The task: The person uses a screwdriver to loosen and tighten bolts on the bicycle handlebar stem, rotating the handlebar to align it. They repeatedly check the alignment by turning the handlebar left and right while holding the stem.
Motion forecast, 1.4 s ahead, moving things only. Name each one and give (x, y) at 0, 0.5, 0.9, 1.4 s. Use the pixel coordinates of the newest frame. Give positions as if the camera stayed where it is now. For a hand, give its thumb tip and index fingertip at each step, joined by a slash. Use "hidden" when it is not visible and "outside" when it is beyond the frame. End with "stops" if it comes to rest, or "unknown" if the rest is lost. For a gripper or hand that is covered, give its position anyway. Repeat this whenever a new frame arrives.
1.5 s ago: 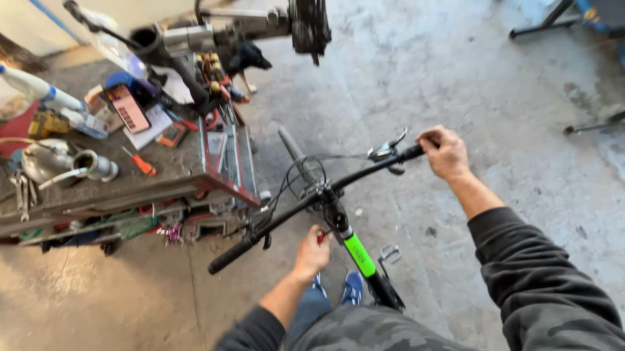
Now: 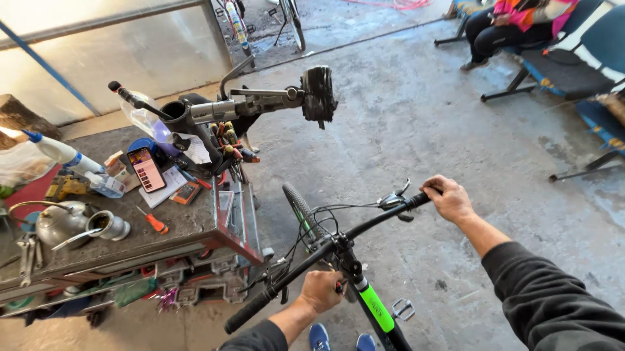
black and green bicycle: (350, 265) (355, 271) (355, 272) (338, 287)
red-handled screwdriver: (339, 287) (337, 296) (336, 294) (292, 299)
left hand: (343, 285)/(340, 285) (340, 277)/(346, 292) (345, 274)/(347, 288) (302, 300)/(296, 294)
right hand: (427, 191)/(425, 189) (428, 192)/(427, 189) (436, 189)/(437, 185) (397, 202)/(397, 206)

